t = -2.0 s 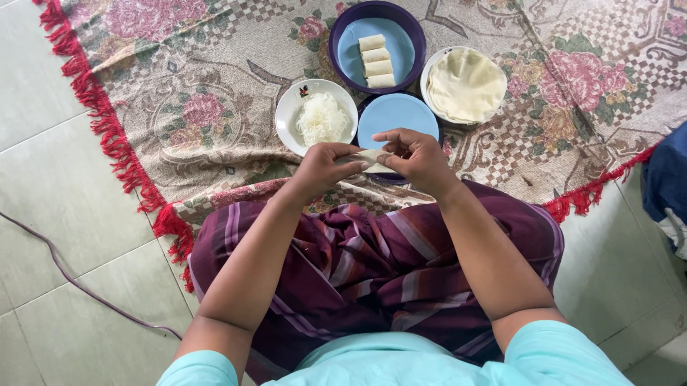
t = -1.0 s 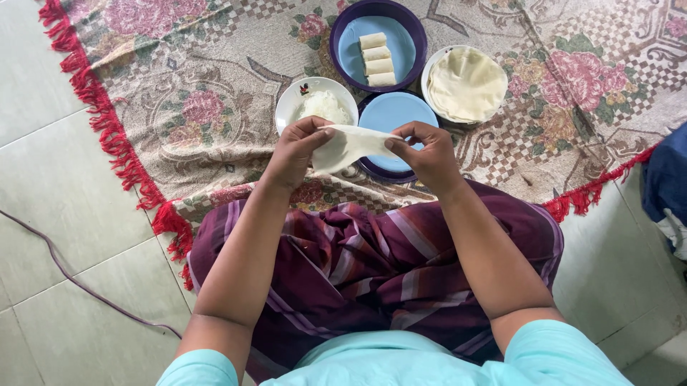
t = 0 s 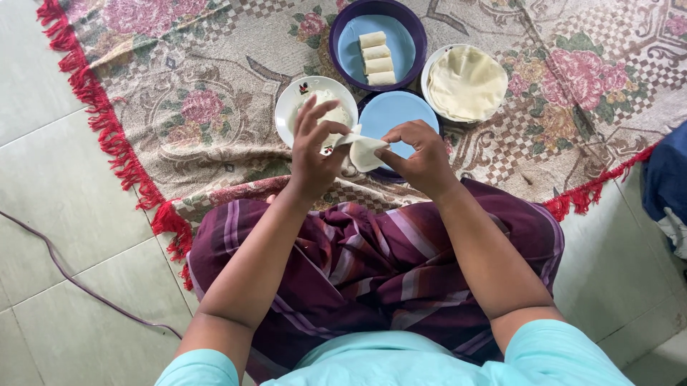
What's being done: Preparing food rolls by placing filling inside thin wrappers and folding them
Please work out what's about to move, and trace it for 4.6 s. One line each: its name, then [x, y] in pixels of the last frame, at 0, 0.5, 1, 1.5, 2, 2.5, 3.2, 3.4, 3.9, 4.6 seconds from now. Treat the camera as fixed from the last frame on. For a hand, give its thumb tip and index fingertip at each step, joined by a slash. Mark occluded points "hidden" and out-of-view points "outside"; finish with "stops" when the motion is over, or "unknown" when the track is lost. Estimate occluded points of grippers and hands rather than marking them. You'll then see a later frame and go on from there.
thin round pale wrapper: [365, 151] [364, 162] [374, 158] [366, 155] [360, 151] [374, 162] [373, 158] [377, 163] [362, 181] [384, 198]
left hand: [351, 139]/[350, 134] [345, 145]/[345, 143] [367, 151]/[363, 147] [358, 154]/[356, 143] [355, 144]/[355, 138] [363, 162]/[368, 150] [361, 167]/[366, 153] [360, 156]/[363, 151] [346, 171]/[349, 165] [381, 211]/[383, 175]
right hand: [374, 147]/[382, 143] [379, 146]/[384, 145] [378, 152]/[380, 149] [378, 151]/[382, 150] [377, 151]/[380, 150] [377, 159]/[379, 152] [374, 159]/[376, 154] [375, 161]/[378, 152] [386, 164]/[389, 157] [377, 183]/[380, 176]

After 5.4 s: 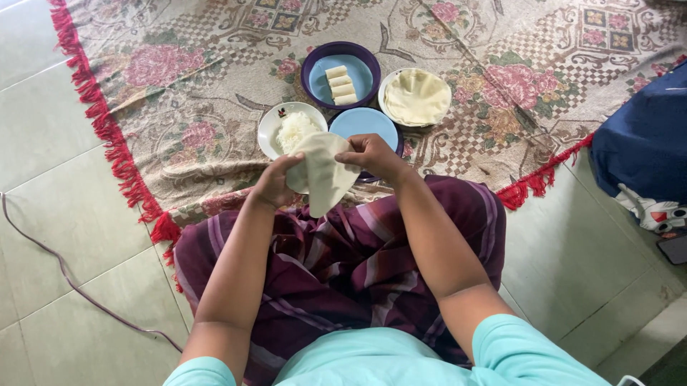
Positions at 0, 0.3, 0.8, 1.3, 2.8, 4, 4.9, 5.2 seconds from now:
thin round pale wrapper: [324, 170] [326, 164] [330, 142] [327, 135] [322, 140] [322, 140] [322, 146] [320, 147]
left hand: [302, 151]/[311, 155] [307, 166]/[311, 162] [288, 145]/[303, 140] [286, 138]/[303, 135] [290, 136]/[302, 136] [289, 134]/[305, 132] [289, 138]/[301, 137] [288, 133]/[300, 135]
right hand: [338, 159]/[342, 159] [340, 144]/[344, 144] [354, 122]/[357, 125] [359, 112]/[358, 114] [350, 128]/[354, 117] [347, 127]/[352, 114] [345, 130]/[348, 120] [345, 140]/[346, 122]

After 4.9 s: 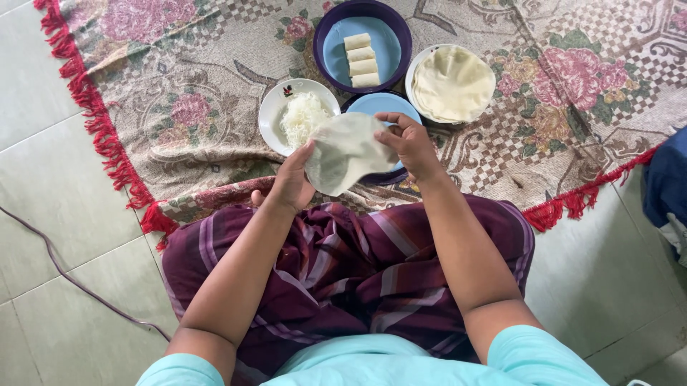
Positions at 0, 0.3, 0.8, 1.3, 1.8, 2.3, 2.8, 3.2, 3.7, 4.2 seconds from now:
thin round pale wrapper: [347, 151] [344, 152] [363, 149] [402, 142] [398, 151] [395, 156] [398, 172] [387, 164] [373, 162] [361, 151]
left hand: [309, 143]/[323, 139] [308, 139]/[322, 139] [322, 136]/[338, 137] [361, 132]/[386, 129] [354, 137]/[379, 134] [353, 141]/[379, 138] [356, 150]/[380, 153] [352, 151]/[372, 146] [335, 150]/[354, 140] [327, 142]/[340, 136]
right hand: [375, 133]/[380, 117] [374, 143]/[377, 118] [389, 136]/[393, 109] [434, 134]/[444, 104] [433, 144]/[446, 110] [434, 148]/[446, 114] [441, 155]/[459, 129] [432, 161]/[446, 131] [408, 140]/[421, 106] [391, 121]/[391, 94]

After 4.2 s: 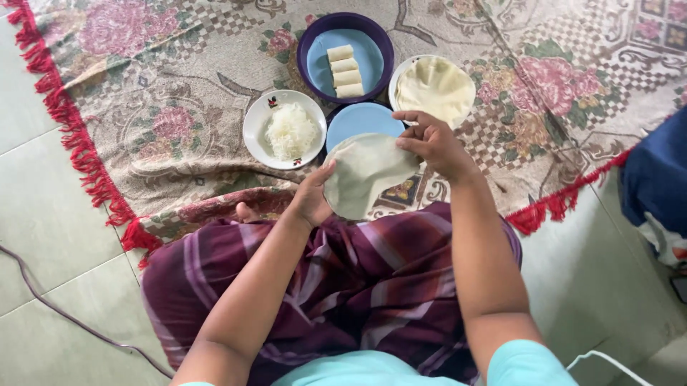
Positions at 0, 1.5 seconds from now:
thin round pale wrapper: [367, 172] [349, 147]
left hand: [333, 163]/[345, 156] [349, 172]/[338, 146]
right hand: [397, 142]/[396, 116] [361, 179]/[355, 145]

